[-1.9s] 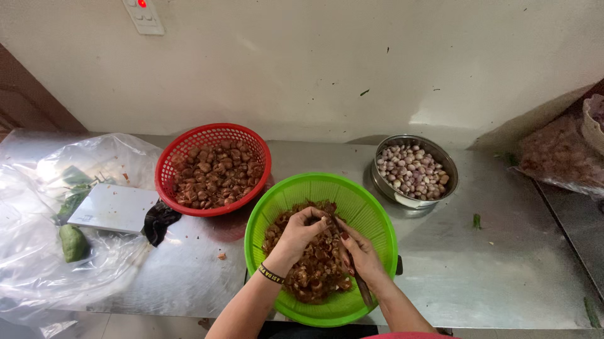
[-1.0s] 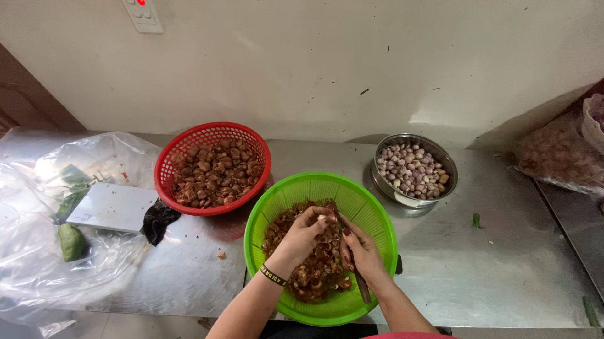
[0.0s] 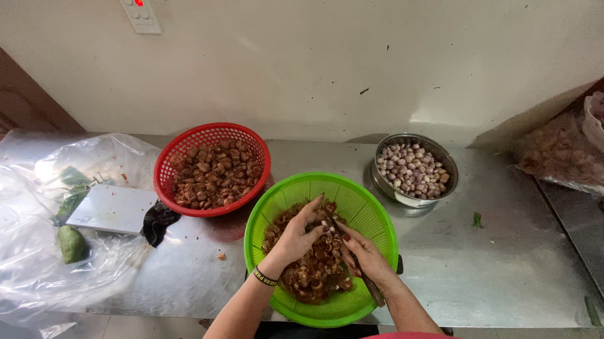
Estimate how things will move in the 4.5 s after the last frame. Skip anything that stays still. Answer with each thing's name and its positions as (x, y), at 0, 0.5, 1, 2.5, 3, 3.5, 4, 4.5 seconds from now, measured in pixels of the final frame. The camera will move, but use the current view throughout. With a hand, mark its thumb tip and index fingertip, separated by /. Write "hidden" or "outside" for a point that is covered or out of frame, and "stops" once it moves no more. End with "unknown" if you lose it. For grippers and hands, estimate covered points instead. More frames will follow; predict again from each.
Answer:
dark-bladed knife: (352, 256) (356, 247) (386, 241) (370, 245) (417, 208) (360, 233) (340, 248) (340, 246)
small shallot: (325, 224) (335, 231) (371, 229) (351, 239) hidden hidden hidden hidden
left hand: (324, 227)/(321, 195) (332, 225)/(329, 218) (334, 285)/(337, 281) (344, 245)/(341, 244) (320, 209)/(326, 208) (319, 213)/(321, 209) (319, 220)/(318, 214) (321, 216)/(320, 208)
right hand: (347, 238)/(337, 223) (333, 241)/(338, 222) (375, 234)/(365, 224) (350, 242)/(351, 239) (389, 184)/(394, 186) (350, 214)/(343, 199) (332, 243)/(331, 217) (338, 228)/(331, 214)

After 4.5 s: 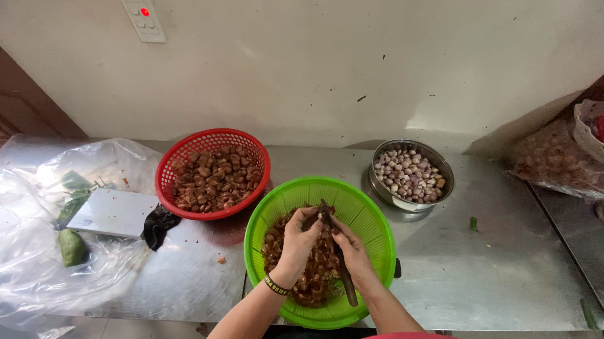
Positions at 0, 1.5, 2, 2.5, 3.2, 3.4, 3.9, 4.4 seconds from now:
left hand: (320, 220)/(319, 212) (316, 216)/(317, 211) (315, 214)/(318, 205) (314, 210)/(319, 205) (318, 214)/(321, 206) (312, 212)/(320, 205) stops

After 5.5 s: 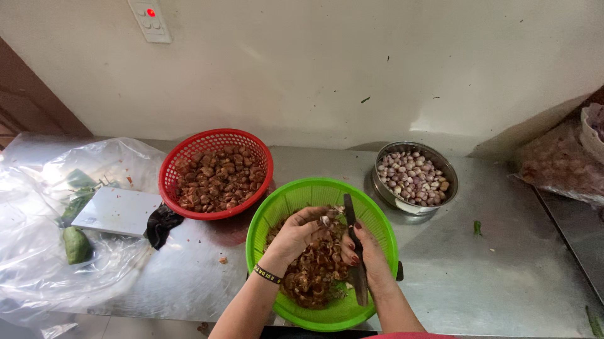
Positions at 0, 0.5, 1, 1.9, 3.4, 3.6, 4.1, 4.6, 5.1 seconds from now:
dark-bladed knife: (356, 249) (344, 256) (344, 256) (343, 243) (339, 220) (342, 223) (356, 245) (344, 258) (340, 258)
small shallot: hidden hidden hidden hidden hidden hidden (321, 247) (320, 229) (320, 234)
left hand: (318, 220)/(325, 210) (318, 219)/(321, 206) (318, 220)/(319, 207) (334, 232)/(332, 224) (293, 206)/(293, 193) (319, 235)/(313, 217) (322, 241)/(329, 235) (317, 232)/(324, 223) (324, 241)/(330, 227)
right hand: (357, 225)/(346, 221) (335, 240)/(332, 216) (336, 238)/(330, 219) (334, 243)/(334, 231) (326, 215)/(326, 214) (322, 222)/(323, 215) (345, 233)/(333, 231) (337, 254)/(331, 230) (335, 258)/(330, 232)

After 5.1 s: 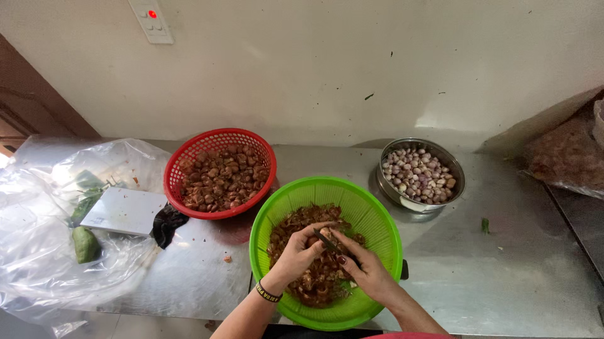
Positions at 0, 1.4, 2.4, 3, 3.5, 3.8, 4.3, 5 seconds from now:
dark-bladed knife: (344, 256) (346, 245) (347, 260) (355, 263) (351, 257) (355, 257) (350, 256) (362, 255)
left hand: (328, 240)/(334, 225) (325, 232)/(326, 231) (328, 228)/(329, 214) (319, 225)/(328, 220) (325, 226)/(328, 215) (325, 227)/(327, 219) (321, 227)/(325, 219) (320, 226)/(325, 214)
right hand: (340, 257)/(334, 231) (335, 245)/(334, 226) (339, 236)/(337, 223) (350, 246)/(344, 222) (347, 236)/(335, 222) (350, 233)/(335, 232) (344, 239)/(333, 222) (356, 231)/(353, 215)

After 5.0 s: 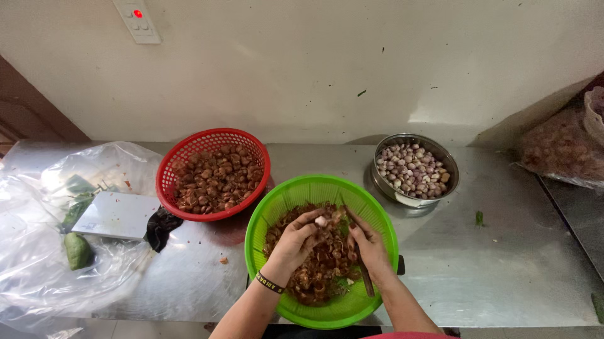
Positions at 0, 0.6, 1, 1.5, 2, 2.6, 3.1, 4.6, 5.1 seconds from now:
dark-bladed knife: (359, 251) (343, 245) (345, 240) (381, 230) (340, 224) (346, 256) (347, 252) (336, 245) (338, 245)
left hand: (316, 224)/(321, 212) (323, 222)/(324, 219) (322, 221)/(323, 225) (315, 227)/(314, 210) (318, 226)/(321, 223) (316, 221)/(318, 222) (319, 223)/(325, 215) (310, 220)/(316, 216) (313, 218)/(319, 219)
right hand: (352, 227)/(349, 212) (341, 234)/(341, 221) (332, 242)/(332, 220) (356, 210)/(355, 196) (328, 223)/(327, 217) (335, 239)/(329, 219) (345, 223)/(339, 240) (326, 244)/(324, 215) (328, 241)/(326, 220)

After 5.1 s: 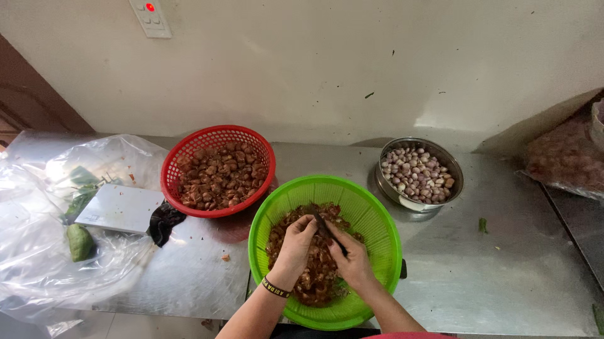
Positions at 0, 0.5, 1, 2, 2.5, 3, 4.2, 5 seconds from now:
dark-bladed knife: (340, 247) (356, 242) (355, 257) (351, 256) (352, 255) (352, 258) (352, 262) (353, 263)
small shallot: (314, 220) (319, 220) (320, 226) (326, 228) (327, 228) (328, 228) (326, 225) (330, 222)
left hand: (316, 219)/(322, 220) (318, 225)/(325, 217) (321, 232)/(320, 230) (326, 234)/(326, 230) (324, 230)/(324, 228) (323, 231)/(325, 228) (325, 226)/(328, 221) (325, 222)/(330, 215)
right hand: (330, 242)/(328, 221) (352, 228)/(345, 216) (344, 247)/(333, 226) (347, 241)/(336, 230) (350, 241)/(336, 230) (349, 243)/(337, 226) stops

